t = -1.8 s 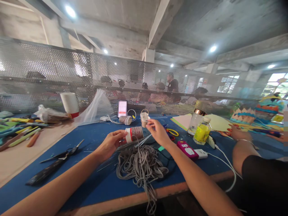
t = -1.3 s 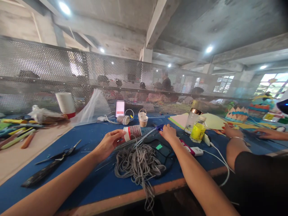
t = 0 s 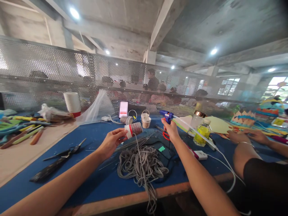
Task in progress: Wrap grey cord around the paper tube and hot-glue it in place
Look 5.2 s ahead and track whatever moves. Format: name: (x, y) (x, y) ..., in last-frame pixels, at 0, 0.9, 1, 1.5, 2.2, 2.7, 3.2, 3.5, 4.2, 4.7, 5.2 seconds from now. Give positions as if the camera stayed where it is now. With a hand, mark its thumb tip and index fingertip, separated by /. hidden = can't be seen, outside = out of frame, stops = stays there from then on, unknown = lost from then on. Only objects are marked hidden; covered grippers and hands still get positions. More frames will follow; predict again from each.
blue hot glue gun: (168, 116) (145, 132) stops
right hand: (163, 119)/(162, 120) (140, 137)/(142, 137) (140, 137)/(143, 138) (140, 139)/(145, 140) stops

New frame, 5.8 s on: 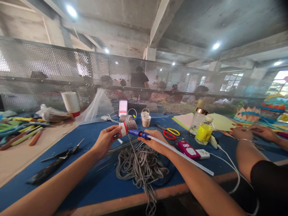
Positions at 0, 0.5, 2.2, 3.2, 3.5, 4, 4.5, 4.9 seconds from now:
cord-wrapped paper tube with red stripe: (128, 127) (128, 127) (127, 127) (131, 127) (130, 126) (132, 131) (136, 135) (137, 137)
blue hot glue gun: (143, 135) (142, 135) (171, 117) (164, 129) stops
left hand: (122, 127)/(123, 128) (122, 127)/(123, 128) (121, 127)/(122, 127) (125, 130)/(125, 129) (125, 129)/(126, 128) (127, 132)/(129, 131) (132, 136)/(133, 136) (134, 137)/(134, 138)
right hand: (139, 139)/(146, 140) (139, 139)/(146, 140) (169, 123)/(172, 118) (150, 129)/(149, 127) (133, 144)/(131, 140) (136, 139)/(136, 139) (137, 136)/(138, 137) (139, 135)/(139, 135)

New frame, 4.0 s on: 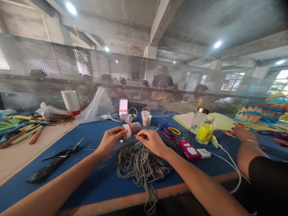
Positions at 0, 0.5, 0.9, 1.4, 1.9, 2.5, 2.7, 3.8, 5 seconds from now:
cord-wrapped paper tube with red stripe: (132, 130) (136, 134) (137, 136) (138, 137) (138, 138) stops
left hand: (128, 131)/(129, 130) (133, 135)/(134, 135) (134, 136)/(135, 138) (134, 138)/(135, 140) stops
right hand: (137, 138)/(137, 139) (138, 136)/(139, 136) (139, 134)/(140, 134) (140, 133)/(141, 133) (140, 133)/(141, 133) (140, 132)/(141, 133) stops

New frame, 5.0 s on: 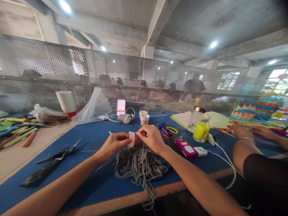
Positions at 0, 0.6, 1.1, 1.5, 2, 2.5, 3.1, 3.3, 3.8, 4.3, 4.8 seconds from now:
cord-wrapped paper tube with red stripe: (136, 140) (136, 140) (136, 140) (136, 140) (136, 140) (136, 137) (134, 135) (135, 136) (133, 135) stops
left hand: (133, 140)/(133, 141) (132, 140)/(133, 141) (133, 140)/(133, 142) (133, 140)/(133, 142) (133, 140)/(133, 142) (131, 137)/(131, 138) (128, 134)/(129, 134) (128, 134)/(130, 134) (127, 132)/(131, 133) (127, 134)/(128, 136) (127, 133)/(127, 135)
right hand: (138, 134)/(140, 135) (138, 134)/(140, 135) (138, 134)/(140, 135) (138, 134)/(140, 135) (138, 133)/(139, 133) (142, 128)/(141, 128) (139, 130)/(140, 129) (140, 129)/(141, 130) (138, 131)/(139, 127) (139, 133)/(139, 126) (161, 127)/(164, 124)

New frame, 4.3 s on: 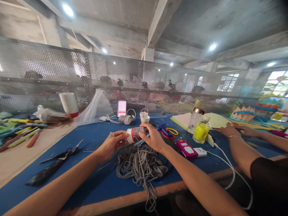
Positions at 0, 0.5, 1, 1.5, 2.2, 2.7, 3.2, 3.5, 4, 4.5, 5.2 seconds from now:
cord-wrapped paper tube with red stripe: (136, 134) (135, 133) (134, 133) (132, 132) (131, 130) (128, 129) stops
blue hot glue gun: (163, 129) (162, 127) (161, 128) (163, 123) (151, 121) (143, 130) (142, 130) (144, 133) stops
left hand: (129, 135)/(130, 136) (128, 134)/(128, 135) (128, 134)/(128, 135) (126, 132)/(126, 134) (126, 131)/(126, 133) stops
right hand: (140, 134)/(140, 127) (162, 128)/(165, 125) (165, 130)/(166, 129) (166, 126)/(167, 123) (147, 126)/(146, 125) (138, 135)/(142, 136) (137, 135)/(142, 137) (139, 138)/(143, 140) (139, 140)/(144, 141) stops

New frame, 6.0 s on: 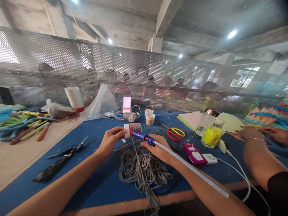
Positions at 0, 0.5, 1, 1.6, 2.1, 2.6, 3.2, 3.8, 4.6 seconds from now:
blue hot glue gun: (148, 140) (147, 140) (147, 140) (147, 140) (147, 139) (151, 136) (164, 120) (172, 122) (170, 129)
right hand: (143, 144)/(148, 146) (143, 144)/(149, 146) (143, 144)/(150, 147) (143, 144)/(150, 147) (143, 144)/(149, 146) (144, 141)/(145, 140) (163, 124)/(164, 121) (173, 128)/(175, 124) (149, 131)/(149, 130)

